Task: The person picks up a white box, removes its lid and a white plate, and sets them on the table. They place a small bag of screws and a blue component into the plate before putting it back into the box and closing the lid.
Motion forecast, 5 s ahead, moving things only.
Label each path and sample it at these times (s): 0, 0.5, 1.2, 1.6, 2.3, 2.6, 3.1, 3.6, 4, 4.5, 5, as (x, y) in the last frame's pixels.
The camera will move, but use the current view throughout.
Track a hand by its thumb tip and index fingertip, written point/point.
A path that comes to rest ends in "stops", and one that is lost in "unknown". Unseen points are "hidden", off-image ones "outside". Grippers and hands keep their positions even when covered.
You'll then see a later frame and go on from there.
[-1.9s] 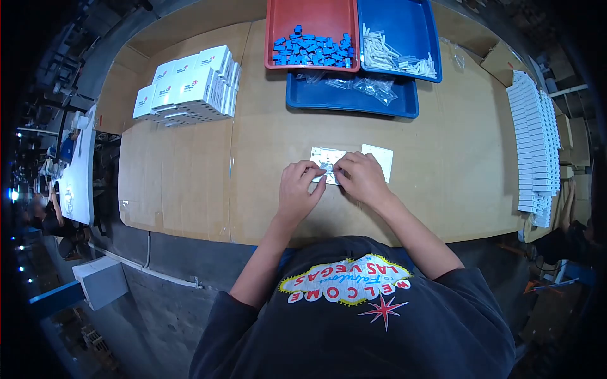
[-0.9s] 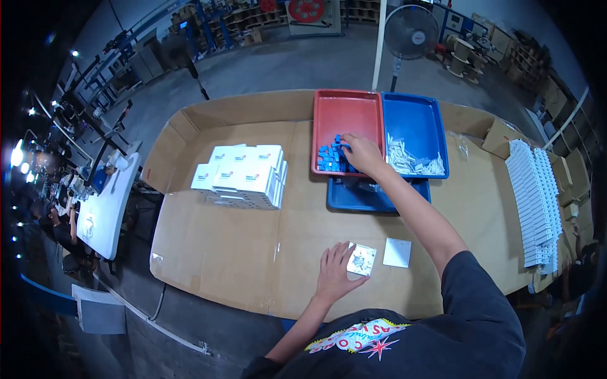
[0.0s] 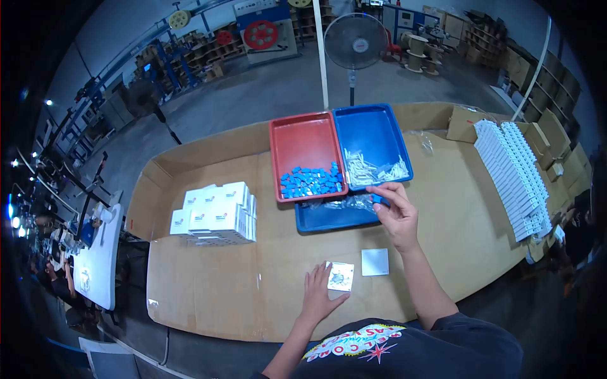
white square box base: (340, 277) (340, 277) (332, 281) (329, 282) (327, 280) (325, 278) (322, 268) (329, 267) (334, 266) (337, 272) (350, 280)
white square lid with logo: (375, 262) (375, 262) (375, 262) (375, 262) (375, 262) (375, 262) (370, 263) (373, 289) (365, 290) (400, 247) (369, 253)
small blue connector: (377, 198) (368, 253) (336, 274) (332, 274) (332, 274) (332, 270) (331, 257) (338, 258) (338, 257) (351, 278) (363, 289)
small clear bag of screws: (339, 279) (339, 279) (332, 283) hidden hidden hidden (321, 268) (326, 268) (331, 267) (335, 269) (349, 278)
left hand: (347, 293)/(331, 268) (346, 299)/(330, 272) (343, 296)/(328, 269) (342, 296)/(327, 269) (341, 296)/(327, 268) (340, 295)/(327, 268) (336, 291)/(315, 266) (334, 287)/(316, 259) (339, 282)/(322, 256) (318, 270)/(334, 256) (328, 271)/(355, 267)
right hand: (372, 207)/(372, 191) (371, 261)/(368, 248) (338, 279)/(336, 269) (335, 279)/(334, 270) (337, 280)/(334, 270) (334, 283)/(333, 274) (362, 262)/(355, 250) (383, 279)/(382, 279) (362, 294)/(369, 270) (410, 248)/(388, 229) (379, 242)/(360, 237)

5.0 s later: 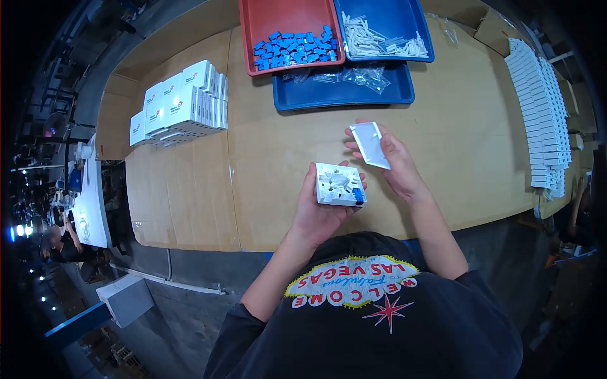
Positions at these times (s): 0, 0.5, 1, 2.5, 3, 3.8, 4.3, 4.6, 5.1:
white square box base: (340, 185) (339, 188) (338, 192) (332, 192) (338, 190) (348, 194) (356, 167) (353, 178) (353, 190)
white square lid with logo: (370, 145) (341, 162) (336, 175) (333, 187) (341, 194) (349, 201) (358, 178) (352, 187) (354, 199)
left hand: (311, 166)/(348, 163) (312, 168)/(348, 167) (309, 172)/(347, 168) (302, 163)/(335, 165) (335, 176)/(346, 163) (350, 200)/(353, 172) (333, 187)/(313, 144) (343, 199)/(335, 172) (350, 208)/(347, 180)
right hand: (386, 133)/(358, 122) (350, 166)/(332, 154) (340, 176)/(325, 165) (328, 209)/(316, 168) (348, 181)/(343, 146) (363, 187)/(355, 169) (363, 186)/(367, 149) (357, 195)/(357, 154) (358, 206)/(355, 180)

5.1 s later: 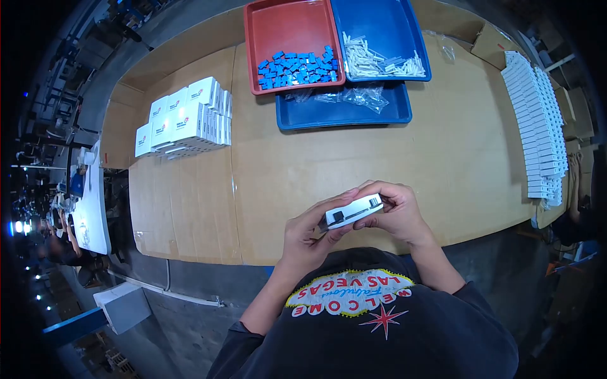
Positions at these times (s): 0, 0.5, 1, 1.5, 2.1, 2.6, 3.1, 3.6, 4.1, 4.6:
white square box base: (352, 208) (351, 208) (348, 207) (350, 210) (350, 207) (350, 206) (342, 199) (341, 195) stops
white square lid with logo: (353, 217) (353, 216) (350, 216) (351, 219) (352, 216) (351, 212) (343, 204) stops
left hand: (348, 226)/(346, 200) (344, 225)/(344, 200) (346, 228)/(341, 195) (346, 229)/(336, 202) (345, 224)/(338, 203) (346, 222)/(338, 198) (344, 213)/(337, 198) (341, 210)/(335, 192) (342, 209)/(331, 182) (332, 208)/(328, 190)
right hand: (356, 224)/(354, 200) (358, 226)/(355, 199) (359, 220)/(355, 199) (358, 226)/(355, 199) (356, 225)/(356, 198) (357, 223)/(357, 196) (350, 213)/(352, 199) (350, 208)/(350, 193) (353, 209)/(350, 189) (347, 210)/(351, 191)

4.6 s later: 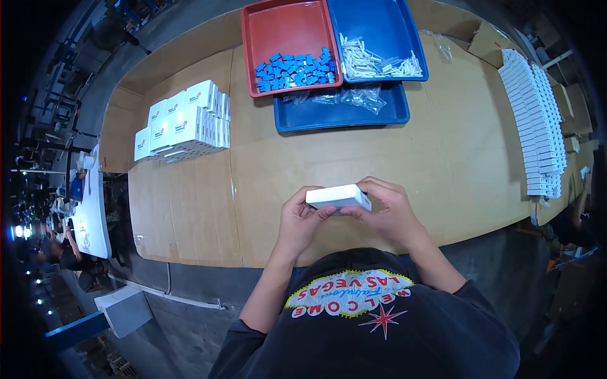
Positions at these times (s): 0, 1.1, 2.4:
left hand: (331, 209)/(327, 192) (324, 201)/(319, 172) (337, 200)/(326, 178)
right hand: (346, 211)/(350, 192) (333, 205)/(340, 182) (348, 202)/(345, 186)

